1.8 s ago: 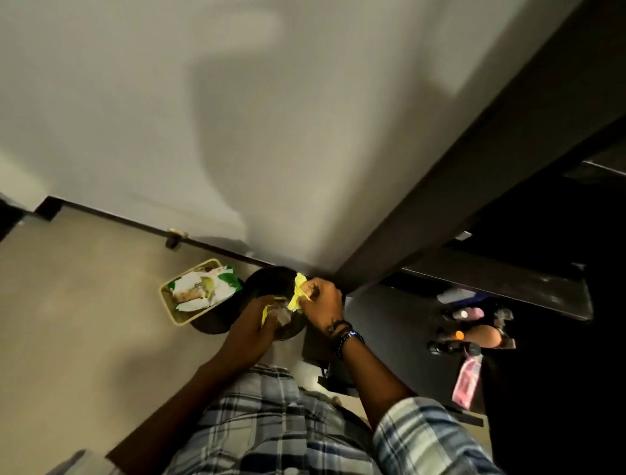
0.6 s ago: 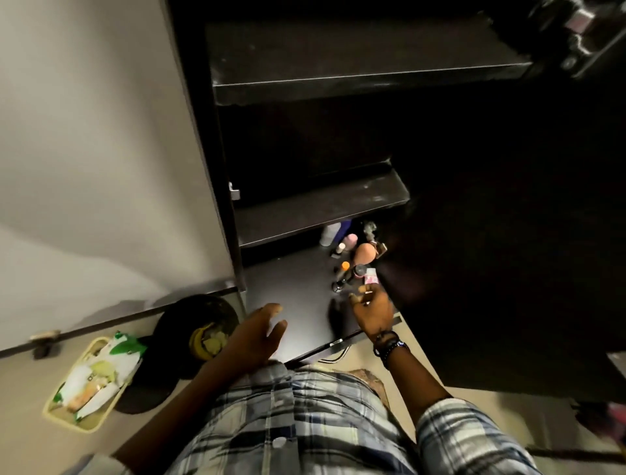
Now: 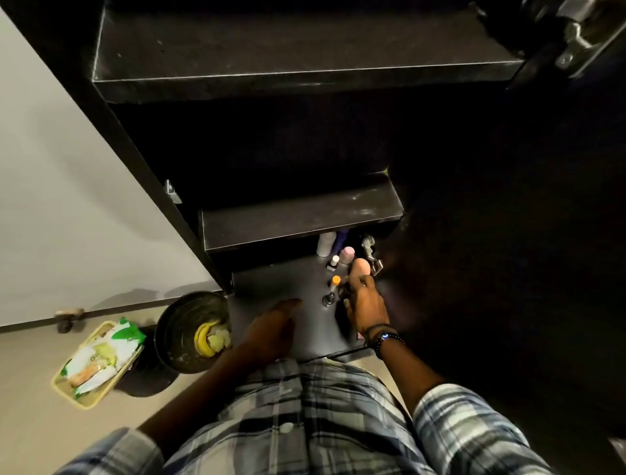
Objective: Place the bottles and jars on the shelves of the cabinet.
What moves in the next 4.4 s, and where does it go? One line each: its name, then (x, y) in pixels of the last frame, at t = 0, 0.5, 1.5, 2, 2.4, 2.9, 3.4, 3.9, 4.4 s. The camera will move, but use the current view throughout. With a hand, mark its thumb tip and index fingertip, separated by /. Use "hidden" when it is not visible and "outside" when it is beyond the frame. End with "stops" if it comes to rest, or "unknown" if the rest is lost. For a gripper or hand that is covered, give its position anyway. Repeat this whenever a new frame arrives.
white spray bottle: (326, 244) (326, 244) (302, 261) (266, 271) (234, 169) hidden hidden hidden hidden
blue lotion bottle: (340, 240) (340, 240) (313, 254) (293, 264) (292, 154) hidden hidden hidden hidden
left hand: (299, 327)/(297, 302) (343, 280)/(332, 265) (306, 259)/(299, 254) (267, 256)/(259, 239) (227, 93)/outside unknown
right hand: (350, 301)/(346, 273) (358, 278)/(354, 263) (333, 241)/(338, 245) (285, 267)/(285, 244) (267, 115)/(277, 28) unknown

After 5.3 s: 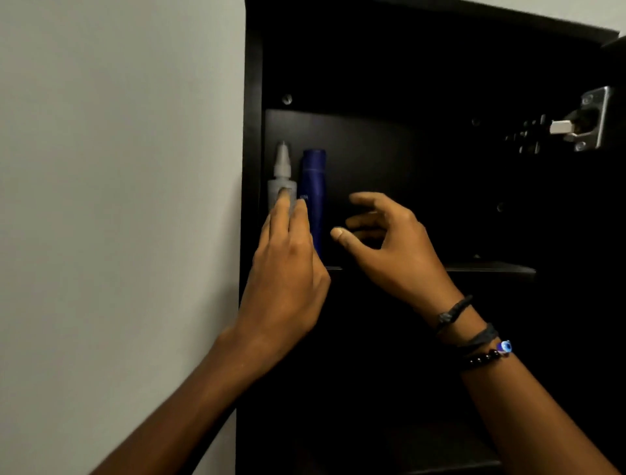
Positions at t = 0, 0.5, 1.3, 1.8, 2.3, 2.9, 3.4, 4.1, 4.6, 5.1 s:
white spray bottle: (282, 188) (282, 242) stops
slim orange-capped bottle: outside outside outside outside outside outside outside (305, 417) (296, 411) (294, 406)
red and black deodorant can: outside outside outside hidden hidden outside outside (338, 436) (319, 420) (315, 410)
left hand: (308, 237)/(303, 190) (331, 419)/(346, 350) outside outside outside outside outside (308, 420)/(311, 397) (301, 430)/(288, 387) (298, 427)/(289, 392)
right hand: (332, 229)/(347, 192) (367, 399)/(381, 328) outside outside outside outside outside (339, 418)/(345, 389) (320, 429)/(330, 403) (317, 420)/(325, 409)

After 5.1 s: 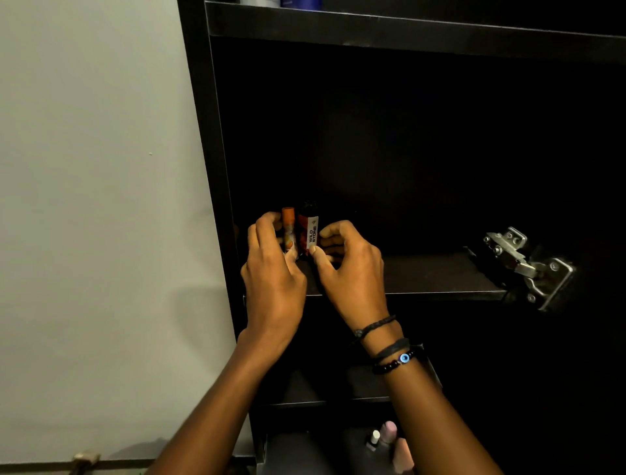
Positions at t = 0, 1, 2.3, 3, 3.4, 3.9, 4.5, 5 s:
small dark bottle: outside outside outside outside outside (314, 432) hidden hidden
peach oval bottle: (403, 456) (403, 456) (403, 456) (402, 452) (401, 454) (348, 450) (319, 347) (310, 343)
left hand: (293, 249)/(282, 215) (296, 249)/(282, 216) outside/(362, 442) outside outside (308, 435)/(315, 423) (291, 357)/(291, 352) (287, 363)/(285, 352)
right hand: (313, 245)/(321, 236) (313, 247)/(322, 236) outside/(429, 458) (405, 474)/(399, 430) (405, 467)/(401, 449) (367, 456)/(358, 455) (323, 348)/(327, 330) (309, 355)/(316, 333)

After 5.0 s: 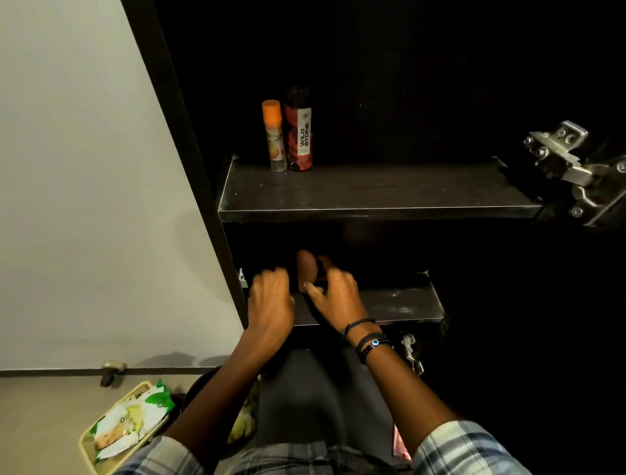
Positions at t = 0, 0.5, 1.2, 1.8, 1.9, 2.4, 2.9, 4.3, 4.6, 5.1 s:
white-capped nail polish: hidden hidden hidden (366, 353) (366, 364) (365, 374) (362, 369) (279, 153) (277, 154) (277, 164)
small pink bottle: (385, 351) (385, 351) (385, 351) (386, 357) (386, 358) (386, 363) (393, 367) (319, 145) stops
left hand: (282, 288)/(280, 278) (331, 325)/(339, 287) (363, 382)/(384, 348) (362, 368)/(365, 356) (358, 369)/(357, 362) (366, 369)/(371, 355) (369, 375)/(365, 363) (298, 148)/(280, 120) (296, 161)/(267, 120) (297, 179)/(263, 127)
right hand: (306, 281)/(314, 259) (354, 315)/(359, 296) (394, 379)/(390, 343) (389, 356)/(382, 344) (386, 356)/(380, 345) (387, 367)/(384, 359) (390, 363)/(394, 358) (314, 146)/(330, 108) (313, 151)/(332, 112) (315, 154)/(336, 120)

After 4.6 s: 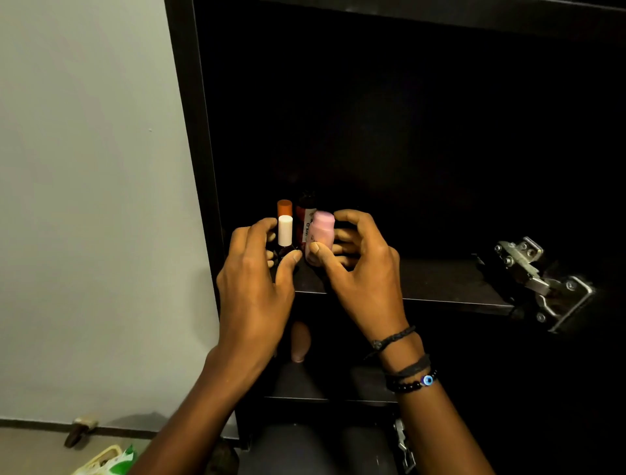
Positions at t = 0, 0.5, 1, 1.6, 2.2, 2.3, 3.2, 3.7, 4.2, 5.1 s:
pink tube with white cap: outside outside outside outside outside (371, 468) (350, 365) (341, 365) stops
dark mirrored cabinet door: (572, 372) (572, 372) (572, 372) (572, 372) (572, 372) (572, 372) (572, 372) (572, 372) outside hidden
left hand: (300, 251)/(280, 217) (299, 265)/(276, 223) (344, 370)/(339, 336) outside (332, 468)/(325, 451) (327, 456)/(323, 440) (289, 425)/(288, 404) outside outside outside
right hand: (315, 243)/(333, 214) (316, 247)/(336, 220) (366, 345)/(379, 309) outside outside outside (341, 366)/(346, 378) outside outside outside

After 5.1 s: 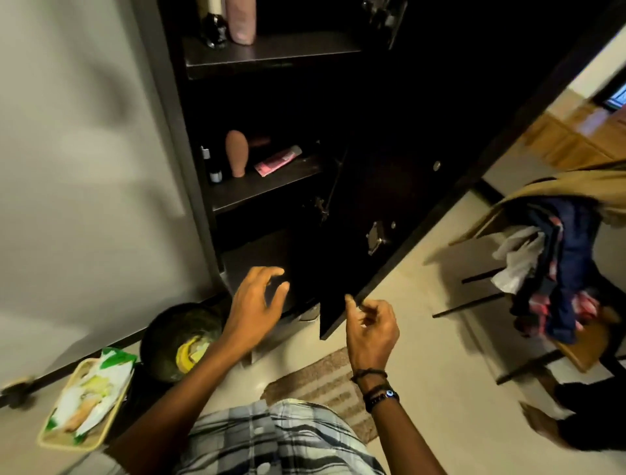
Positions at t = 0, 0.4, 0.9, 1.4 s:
dark mirrored cabinet door: (435, 127) (273, 88) (244, 52) (252, 73)
left hand: (286, 285)/(283, 273) (187, 277)/(187, 267) (168, 274)/(165, 265) (169, 290)/(157, 278)
right hand: (349, 299)/(361, 310) (242, 258)/(260, 277) (213, 231)/(230, 246) (191, 266)/(206, 268)

